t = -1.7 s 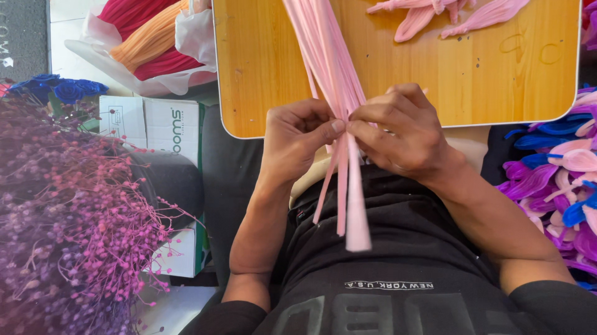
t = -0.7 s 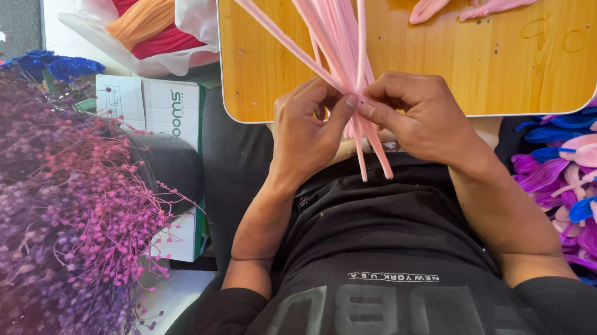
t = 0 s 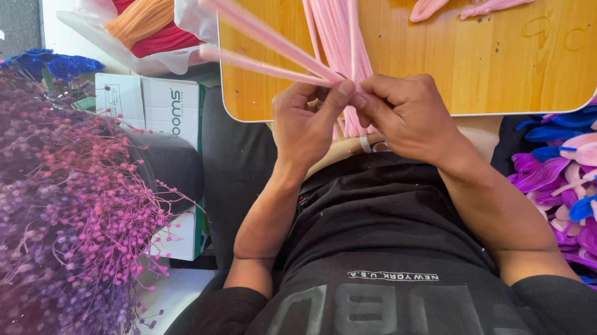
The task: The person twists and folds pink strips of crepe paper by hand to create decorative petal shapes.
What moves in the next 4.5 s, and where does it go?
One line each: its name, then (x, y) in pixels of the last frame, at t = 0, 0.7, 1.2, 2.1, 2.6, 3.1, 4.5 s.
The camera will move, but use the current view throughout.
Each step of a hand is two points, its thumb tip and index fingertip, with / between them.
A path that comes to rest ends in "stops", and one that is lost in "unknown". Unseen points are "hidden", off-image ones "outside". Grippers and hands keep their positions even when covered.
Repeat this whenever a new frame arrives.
small bunch of pink strips (petal): (343, 82) (319, 90) (356, 112) (370, 82) (376, 87) (370, 102) (356, 95)
left hand: (351, 83)/(345, 97) (309, 76)/(308, 74) (355, 113)/(355, 101) (365, 80)/(367, 85) (373, 86)/(374, 82) (373, 102)/(348, 117) (350, 58)/(347, 67)
right hand: (352, 93)/(356, 118) (369, 97)/(381, 121) (371, 124)/(376, 125) (370, 90)/(381, 115) (378, 91)/(399, 122) (371, 103)/(377, 122) (344, 105)/(342, 116)

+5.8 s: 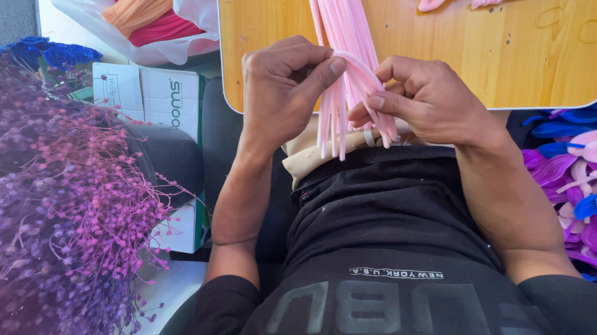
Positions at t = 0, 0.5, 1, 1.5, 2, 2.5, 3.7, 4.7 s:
small bunch of pink strips (petal): (352, 88) (353, 94) (353, 95) (353, 96) (353, 90) (335, 67) (336, 68) (336, 76)
left hand: (343, 60)/(339, 69) (346, 71)/(341, 77) (344, 70)/(339, 78) (350, 63)/(346, 68) (342, 47)/(338, 53) (285, 39)/(295, 42) (275, 50)/(286, 49) (275, 47)/(285, 51)
right hand: (367, 99)/(367, 97) (364, 105)/(366, 110) (365, 112)/(359, 114) (349, 108)/(347, 136) (343, 111)/(337, 130) (375, 88)/(355, 102) (382, 69)/(389, 100) (384, 94)/(390, 107)

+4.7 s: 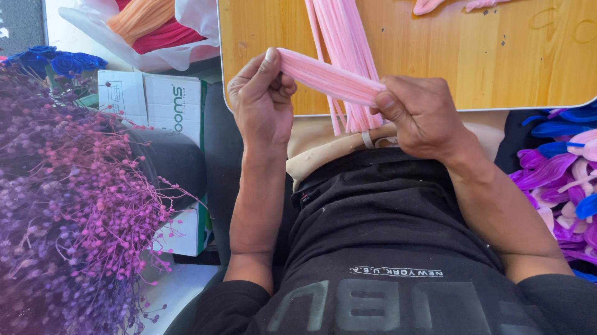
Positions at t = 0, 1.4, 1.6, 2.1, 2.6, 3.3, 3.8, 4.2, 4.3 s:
small bunch of pink strips (petal): (333, 80) (353, 95) (377, 106) (393, 117) (385, 117) (384, 115) (380, 94) (380, 75) (382, 73)
left hand: (273, 53)/(283, 57) (313, 87)/(312, 80) (388, 116)/(383, 93) (380, 122)/(382, 116) (378, 115)/(378, 112) (372, 118)/(369, 115) (369, 96)/(360, 103) (366, 81)/(364, 90) (367, 79)/(367, 85)
right hand: (380, 97)/(387, 109) (399, 97)/(403, 120) (396, 103)/(405, 127) (405, 110)/(396, 120) (383, 118)/(388, 109) (407, 98)/(409, 97) (396, 97)/(412, 101) (388, 99)/(395, 103) (385, 101)/(390, 108)

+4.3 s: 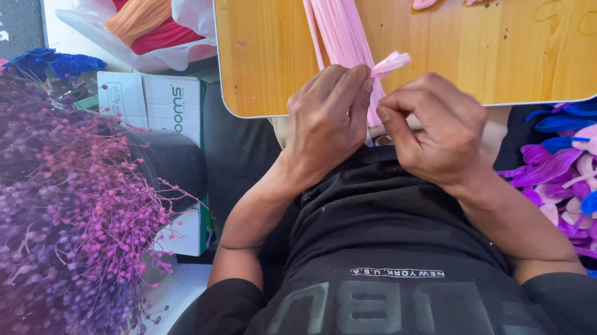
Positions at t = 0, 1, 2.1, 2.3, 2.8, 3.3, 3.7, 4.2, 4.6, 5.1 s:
small bunch of pink strips (petal): (380, 70) (395, 68) (381, 124) (378, 121) (396, 138) (387, 116) (378, 92) (378, 100) (379, 115) (374, 108)
left hand: (364, 77)/(365, 82) (387, 75)/(394, 82) (377, 125)/(379, 125) (377, 123)/(383, 120) (385, 137)/(394, 136) (383, 121)/(382, 114) (372, 98)/(370, 91) (374, 103)/(375, 104) (373, 117)/(368, 123) (369, 112)/(369, 108)
right hand: (383, 99)/(389, 105) (400, 74)/(397, 73) (383, 123)/(383, 115) (385, 118)/(383, 108) (399, 128)/(407, 124) (388, 122)/(386, 122) (374, 104)/(380, 100) (383, 100)/(392, 91) (383, 108)/(390, 114) (386, 109)/(381, 97)

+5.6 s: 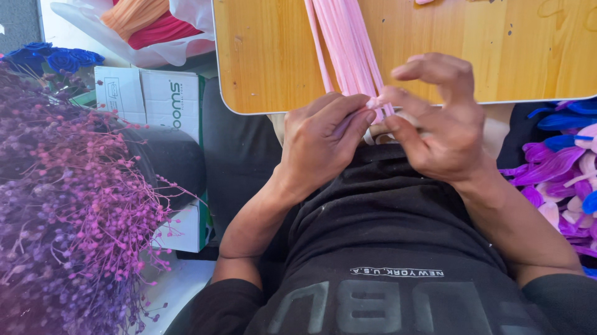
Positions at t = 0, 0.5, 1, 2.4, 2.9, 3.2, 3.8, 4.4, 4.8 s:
small bunch of pink strips (petal): (369, 105) (380, 102) (383, 114) (389, 141) (384, 112) (380, 116) (376, 129) stops
left hand: (371, 109)/(369, 105) (371, 108)/(373, 103) (386, 121)/(386, 113) (386, 148)/(374, 150) (373, 121)/(374, 118) (374, 120)/(367, 132) (376, 131)/(351, 153) (373, 127)/(367, 142) (379, 135)/(353, 155)
right hand: (388, 111)/(378, 98) (384, 125)/(375, 105) (394, 109)/(397, 101) (385, 120)/(391, 128) (384, 115)/(394, 137) (383, 126)/(396, 103) (388, 131)/(382, 116) (388, 131)/(391, 111) (384, 132)/(386, 123)

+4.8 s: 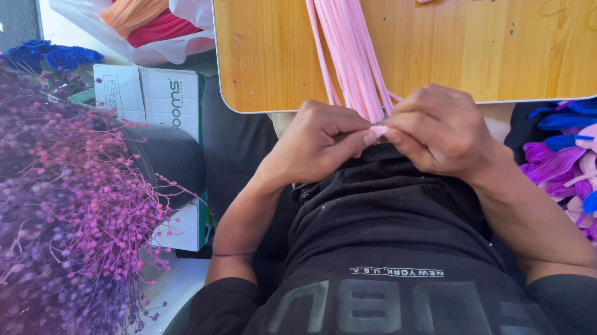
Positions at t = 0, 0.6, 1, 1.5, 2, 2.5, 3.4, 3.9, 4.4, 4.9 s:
small bunch of pink strips (petal): (376, 131) (381, 128) (352, 82) (337, 54) (417, 82) (411, 101) (399, 79) (415, 96) (432, 88) (427, 87)
left hand: (380, 134)/(354, 155) (380, 128)/(377, 128) (370, 122)/(355, 96) (381, 101)/(383, 103) (392, 137)/(388, 157) (382, 145)/(385, 163) (371, 124)/(368, 147) (380, 132)/(380, 152) (376, 124)/(388, 148) (379, 149)/(390, 156)
right hand: (385, 132)/(387, 122) (383, 128)/(393, 132) (408, 82)/(403, 87) (392, 109)/(390, 95) (378, 118)/(341, 119) (430, 63)/(380, 79) (387, 108)/(406, 115) (363, 115)/(337, 125) (382, 105)/(354, 110) (374, 99)/(352, 105)

